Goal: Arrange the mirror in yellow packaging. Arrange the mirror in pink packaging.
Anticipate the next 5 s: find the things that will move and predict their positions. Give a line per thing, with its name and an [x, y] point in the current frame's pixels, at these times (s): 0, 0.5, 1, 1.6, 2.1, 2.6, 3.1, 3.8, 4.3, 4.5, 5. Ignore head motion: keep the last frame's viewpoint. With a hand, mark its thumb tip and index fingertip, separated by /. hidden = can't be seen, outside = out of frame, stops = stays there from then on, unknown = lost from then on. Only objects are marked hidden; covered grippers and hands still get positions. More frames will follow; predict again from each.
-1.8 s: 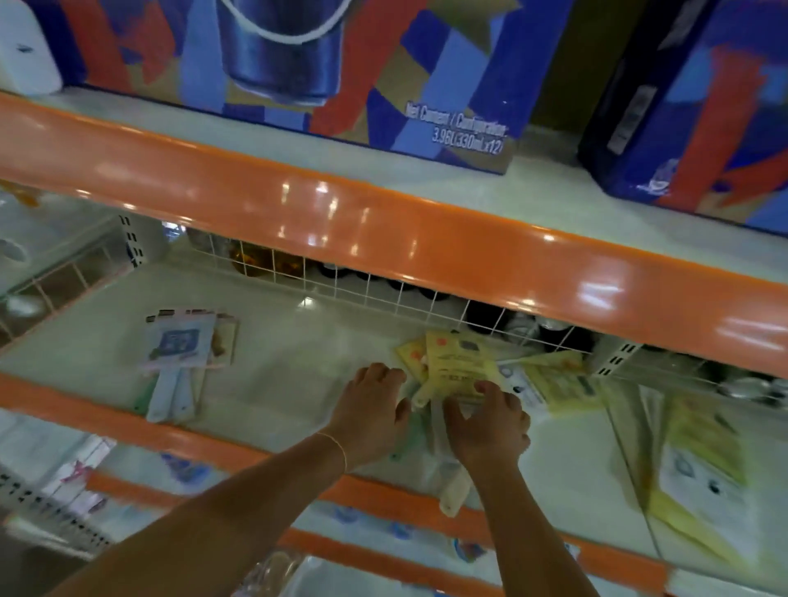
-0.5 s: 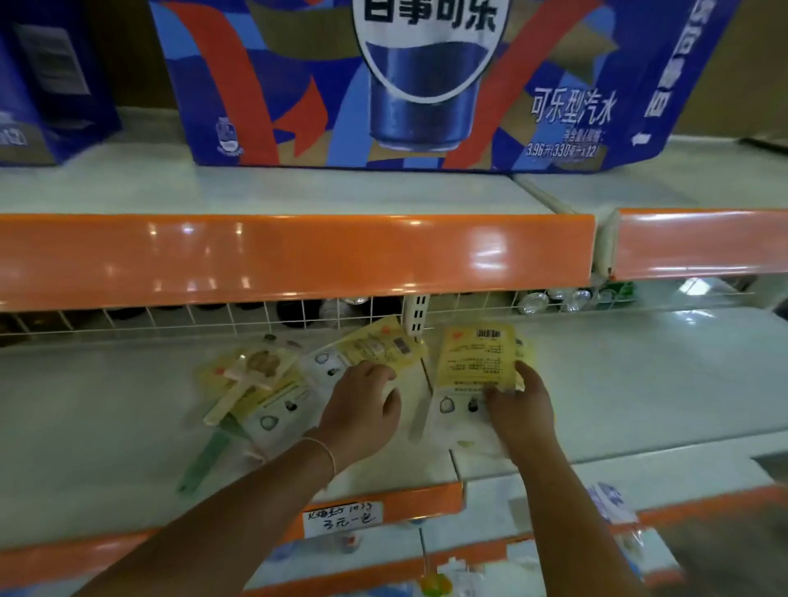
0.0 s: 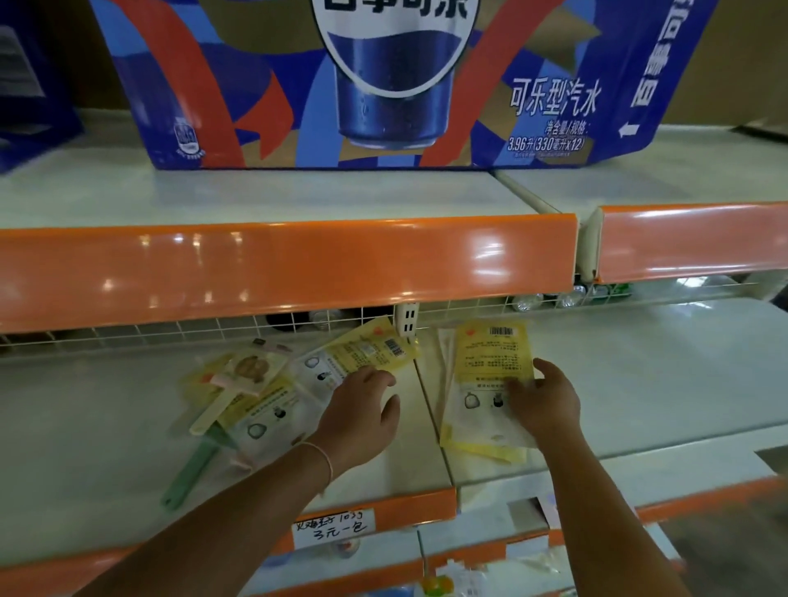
cream hand mirror in pink packaging: [244, 375] [244, 375] [241, 373] [169, 399] outside outside outside outside stops
yellow and white mirror packet: [256, 412] [256, 412] [256, 412] [256, 412] [256, 412] [256, 412] [256, 412] [261, 383] [265, 397] [269, 394] [307, 398]
left hand: [398, 390]/[396, 376] [321, 384]/[318, 369] [223, 411]/[210, 399] [157, 436]/[125, 442] outside outside outside [85, 428]/[91, 417] [175, 418]/[166, 421] [194, 414]/[184, 415] [239, 388]/[237, 357]
right hand: [510, 380]/[531, 360] [438, 363]/[444, 349] [327, 384]/[335, 372] [235, 396]/[234, 392] [74, 424]/[70, 416] outside outside [198, 422]/[223, 407] [234, 430]/[291, 378] [244, 427]/[299, 364] [327, 381]/[323, 399]

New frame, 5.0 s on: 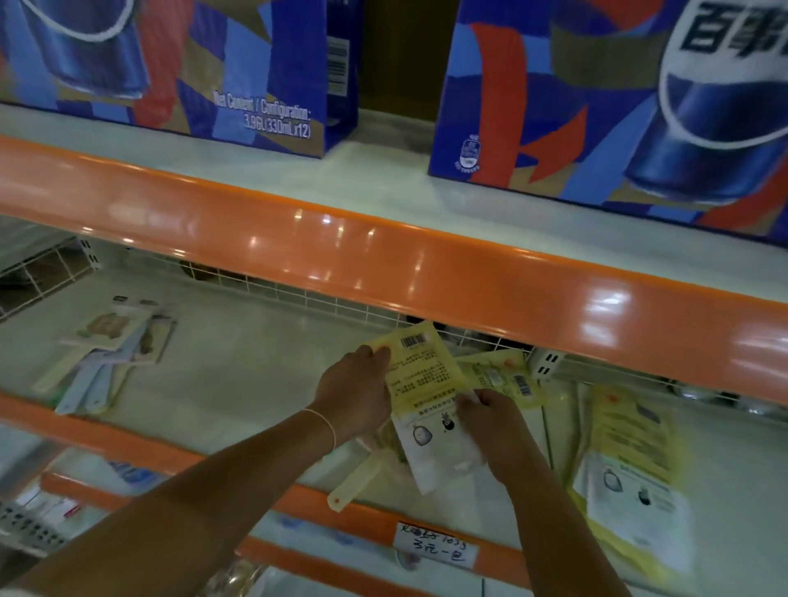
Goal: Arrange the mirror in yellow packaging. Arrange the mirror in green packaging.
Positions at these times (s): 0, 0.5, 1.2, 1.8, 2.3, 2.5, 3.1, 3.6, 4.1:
yellow and white mirror packet: [427, 404] [580, 427] [638, 462] stops
hand mirror in green packaging: [317, 416] [317, 416] [317, 416] [351, 394] [365, 393] [359, 396] [288, 351] [153, 324] [78, 321]
left hand: [386, 375]/[388, 346] [509, 417]/[529, 374] [560, 439]/[572, 390] [422, 403]/[413, 361] [359, 428]/[339, 387] [340, 424]/[327, 385] [276, 373]/[268, 368] [133, 344]/[125, 344] [63, 340]/[52, 346]
right hand: [462, 398]/[452, 413] [642, 456]/[617, 462] [688, 486]/[707, 480] [542, 417]/[545, 406] [455, 409]/[460, 397] [431, 408]/[435, 394] [360, 394]/[365, 384] [234, 372]/[239, 362] [180, 362]/[188, 354]

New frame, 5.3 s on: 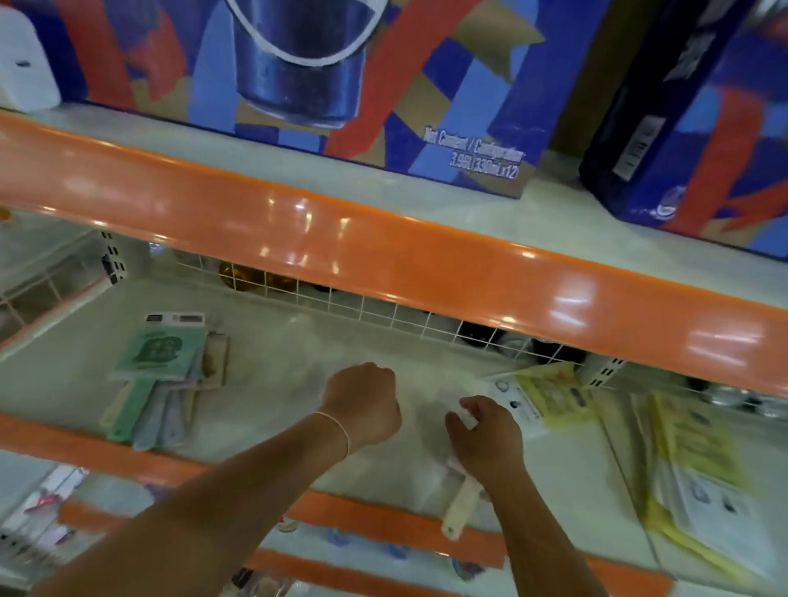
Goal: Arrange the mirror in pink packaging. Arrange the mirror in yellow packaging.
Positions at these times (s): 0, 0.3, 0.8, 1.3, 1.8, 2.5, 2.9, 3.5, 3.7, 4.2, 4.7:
cream hand mirror in pink packaging: [465, 490] [469, 461] [471, 449] [461, 445] [360, 390] [156, 345] [170, 354] [155, 363] stops
yellow and white mirror packet: [542, 398] [542, 398] [542, 398] [542, 398] [542, 398] [542, 398] [542, 398] [542, 398] [542, 398] [540, 397] [513, 418]
left hand: [389, 389]/[382, 388] [419, 407]/[414, 407] [440, 433]/[440, 445] [446, 420]/[442, 436] [334, 376]/[341, 390] [112, 341]/[127, 344] [132, 351]/[120, 349] [343, 325]/[335, 322] [411, 336]/[404, 320] [478, 371]/[463, 356] [493, 426]/[471, 401]
right hand: [448, 412]/[459, 402] [449, 451]/[485, 422] [494, 457]/[493, 437] [508, 455]/[495, 431] [424, 424]/[413, 410] [287, 396]/[275, 391] [300, 393]/[290, 386] [437, 388]/[427, 379] [491, 397]/[486, 383] [506, 424]/[507, 412] [522, 439]/[514, 430]

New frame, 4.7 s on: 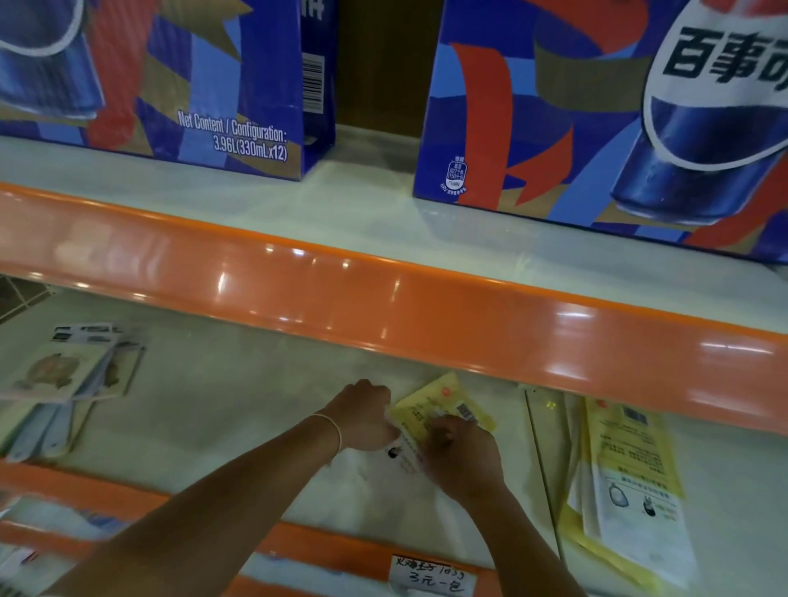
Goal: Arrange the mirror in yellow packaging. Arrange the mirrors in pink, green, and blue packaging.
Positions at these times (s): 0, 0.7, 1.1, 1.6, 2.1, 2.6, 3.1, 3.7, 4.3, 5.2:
cream hand mirror in pink packaging: [52, 373] [52, 373] [52, 373] [52, 373] [52, 373] [52, 373] [52, 373] [52, 373] [52, 373] [78, 378]
yellow and white mirror packet: [431, 421] [419, 451] [419, 464] [490, 441] [612, 472] [658, 480] [662, 473] [630, 488] hidden hidden
left hand: [398, 430]/[385, 405] [366, 416]/[349, 397] [367, 424]/[353, 404] [439, 388]/[420, 416] [558, 433]/[555, 438] [598, 438]/[600, 435] [526, 433]/[536, 430] [307, 375]/[316, 368] [8, 381]/[34, 378] [16, 360]/[43, 347]
right hand: [431, 442]/[429, 434] [396, 461]/[443, 420] [427, 446]/[441, 454] [517, 417]/[514, 424] [643, 462]/[631, 460] [684, 482]/[681, 464] [636, 467]/[637, 449] [398, 398]/[398, 385] [137, 405]/[147, 391] [106, 377]/[129, 364]

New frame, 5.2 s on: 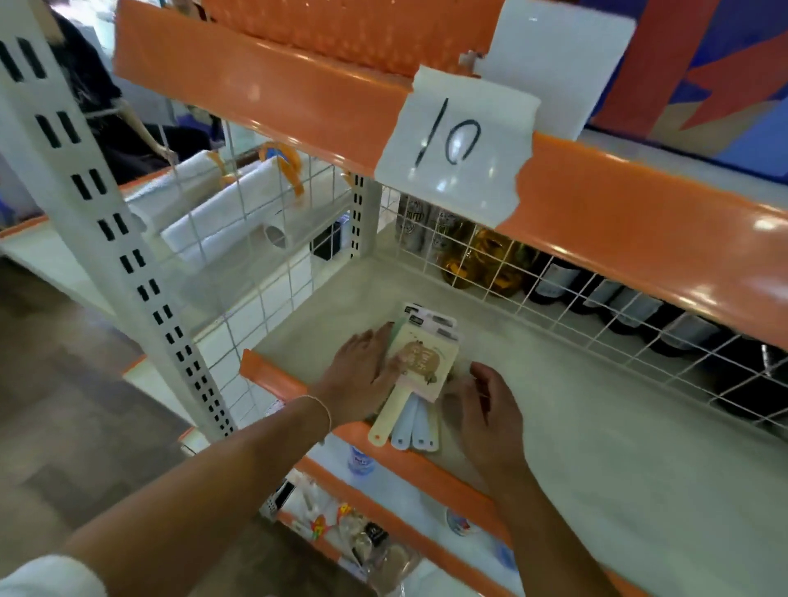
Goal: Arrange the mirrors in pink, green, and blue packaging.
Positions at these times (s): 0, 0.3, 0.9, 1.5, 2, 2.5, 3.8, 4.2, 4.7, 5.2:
hand mirror in green packaging: [396, 330] [426, 333] [475, 372] [499, 391] [459, 433] [459, 433] [497, 370] [416, 332] [403, 345] [401, 350]
cream hand mirror in pink packaging: [419, 363] [454, 373] [505, 393] [544, 395] [460, 345] [379, 334] [363, 330] stops
stack of packaged mirrors topped by a blue one: [417, 412] [439, 426] [475, 432] [478, 438] [468, 414] stops
left hand: [410, 348]/[392, 325] [444, 370]/[416, 331] [490, 382]/[478, 355] [488, 391]/[478, 356] [394, 327]/[393, 311] [354, 337]/[357, 318] [351, 351]/[359, 330] [351, 353]/[358, 325] [347, 352]/[358, 323] [360, 353]/[357, 328]
right hand: [466, 380]/[471, 364] [485, 373]/[469, 382] [510, 397]/[517, 384] [561, 405]/[559, 395] [469, 344]/[472, 345] [379, 335]/[390, 345] [473, 378]/[509, 373] [400, 339]/[426, 339] [383, 350]/[419, 351] [401, 369]/[418, 356]

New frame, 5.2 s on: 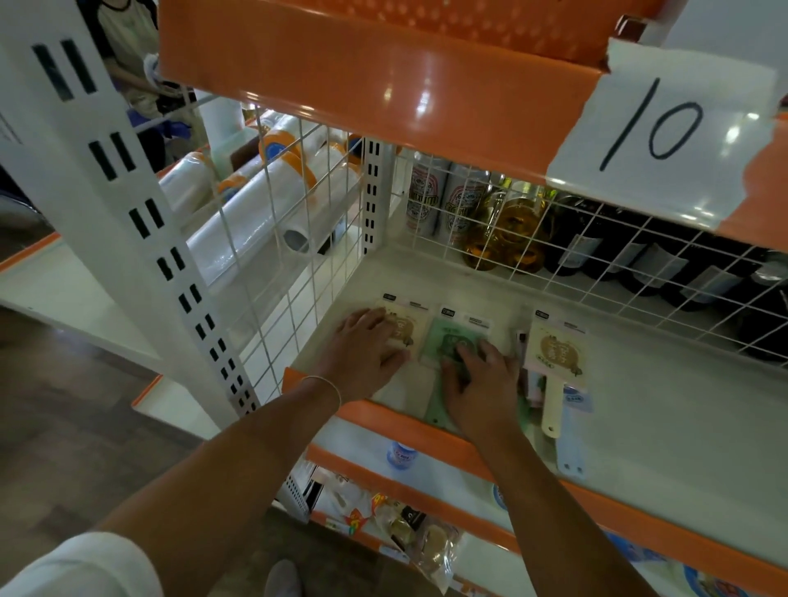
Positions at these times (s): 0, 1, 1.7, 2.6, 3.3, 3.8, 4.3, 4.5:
cream hand mirror in pink packaging: [558, 359] [558, 359] [558, 359] [550, 333] [596, 358] [598, 355] [507, 298] [454, 294]
left hand: [404, 353]/[392, 327] [403, 353]/[398, 331] [389, 349]/[389, 341] [419, 340]/[417, 334] [519, 390]/[516, 378] [514, 371]/[515, 356] [481, 298]/[487, 314] [419, 286]/[436, 291]
right hand: [449, 363]/[461, 347] [444, 371]/[448, 359] [446, 370]/[446, 357] [515, 361]/[536, 341] [558, 386]/[589, 365] [571, 376]/[596, 363] [473, 321]/[514, 302] [458, 298]/[480, 282]

